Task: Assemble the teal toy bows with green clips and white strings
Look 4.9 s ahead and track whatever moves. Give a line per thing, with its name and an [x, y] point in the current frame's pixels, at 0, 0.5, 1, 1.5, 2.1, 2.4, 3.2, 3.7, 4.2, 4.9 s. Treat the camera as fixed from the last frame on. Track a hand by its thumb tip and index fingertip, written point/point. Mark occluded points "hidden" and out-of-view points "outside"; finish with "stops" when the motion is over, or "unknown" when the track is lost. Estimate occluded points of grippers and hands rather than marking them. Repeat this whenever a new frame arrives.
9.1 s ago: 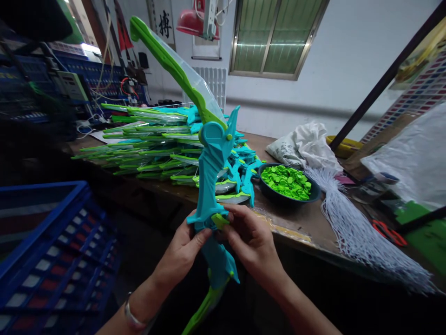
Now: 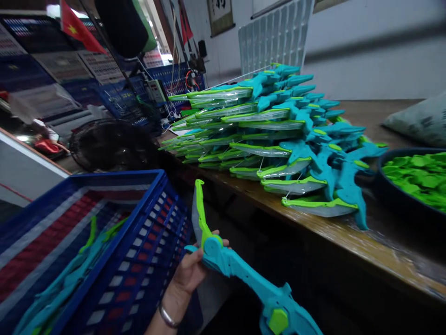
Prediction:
teal and green toy bow: [273, 302] [243, 306] [252, 328] [185, 281] [182, 284] [185, 282] outside outside outside [232, 330]
white string: hidden hidden hidden [192, 284] [191, 282] [192, 281] [302, 300] [318, 318] [317, 316] [321, 316]
left hand: [198, 247]/[214, 232] [193, 224]/[202, 228] [192, 245]/[213, 251] [174, 266]/[192, 281] [173, 268]/[191, 285] [176, 266]/[192, 283] [207, 254]/[217, 247] [214, 254]/[215, 262] [213, 259]/[220, 265] [214, 247]/[215, 265]

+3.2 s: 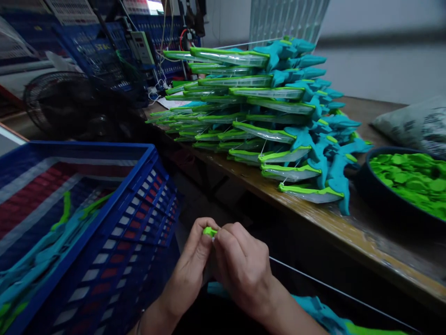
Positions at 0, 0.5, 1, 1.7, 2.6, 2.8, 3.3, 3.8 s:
teal and green toy bow: [303, 307] [233, 310] [244, 312] [233, 303] [236, 302] [238, 305] [239, 313] [244, 316]
white string: [307, 276] [323, 292] [319, 290] [320, 289] [326, 291] [325, 291] [319, 280] [329, 285]
left hand: [206, 234]/[216, 228] [215, 235]/[216, 242] [215, 239]/[222, 245] [214, 228]/[214, 245] [224, 237]/[220, 240] [223, 232]/[219, 239] [226, 227]/[220, 241] [229, 224]/[224, 243]
right hand: [216, 242]/[211, 242] [239, 241]/[234, 248] [224, 238]/[227, 250] [233, 243]/[224, 248] [237, 238]/[234, 245] [241, 236]/[235, 246] [235, 241]/[226, 238] [244, 237]/[239, 243]

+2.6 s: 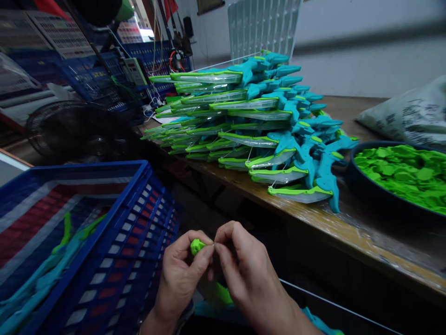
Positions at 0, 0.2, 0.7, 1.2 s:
teal and green toy bow: [224, 312] [226, 314] [224, 322] [231, 325]
white string: [307, 292] [306, 292] [299, 281] [310, 285]
left hand: [212, 246]/[209, 250] [211, 241]/[209, 248] [211, 236]/[209, 251] [215, 233]/[213, 252]
right hand: [220, 246]/[218, 253] [224, 244]/[219, 254] [221, 249]/[211, 247] [229, 245]/[224, 250]

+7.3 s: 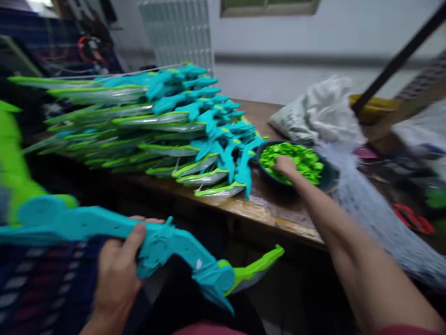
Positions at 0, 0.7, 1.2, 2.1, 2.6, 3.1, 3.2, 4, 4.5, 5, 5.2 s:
teal and green toy bow: [157, 244] [159, 269] [166, 277] [173, 273] [172, 271] [173, 269] [173, 269] [170, 269] [174, 273] [178, 273] [180, 274]
green plastic clip: hidden [191, 256] [168, 288] [176, 282] [175, 278] [175, 276] [175, 276] [171, 276] [177, 282] [180, 282] [181, 287]
left hand: [143, 226]/[146, 229] [150, 253]/[149, 248] [158, 269]/[158, 262] [176, 290]/[167, 263] [175, 285]/[164, 262] [175, 282]/[166, 256] [176, 284]/[168, 255] [171, 281]/[170, 259] [176, 284]/[177, 274] [183, 285]/[178, 277] [184, 286]/[176, 278]
right hand: [268, 159]/[271, 161] [192, 253]/[194, 245] [175, 281]/[169, 283] [180, 273]/[177, 278] [178, 284]/[173, 272] [178, 283]/[174, 270] [178, 284]/[173, 269] [172, 283]/[170, 268] [173, 285]/[180, 260] [178, 285]/[184, 266] [178, 284]/[184, 264]

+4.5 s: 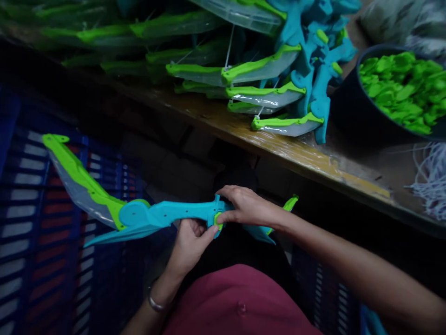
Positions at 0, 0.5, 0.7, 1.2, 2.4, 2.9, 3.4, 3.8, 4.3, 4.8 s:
teal and green toy bow: [214, 212] [218, 212] [220, 214] [221, 222] [240, 235] [238, 217] [237, 201] [246, 214] [250, 231] [251, 236]
green plastic clip: [218, 221] [221, 221] [224, 225] [215, 222] [242, 240] hidden hidden hidden hidden hidden
green plastic clip: hidden hidden hidden hidden hidden hidden [430, 61] [259, 232] [251, 242] [254, 249]
left hand: [221, 223]/[217, 213] [229, 225]/[218, 216] [230, 226]/[217, 217] [228, 230]/[220, 223] unknown
right hand: [214, 222]/[216, 200] [218, 223]/[222, 206] [218, 221]/[223, 204] [213, 218]/[221, 211] [245, 240]/[254, 224] [391, 89]/[391, 85] [436, 58]/[435, 41] [265, 233]/[263, 238] [260, 237]/[259, 246] [262, 242]/[255, 250]

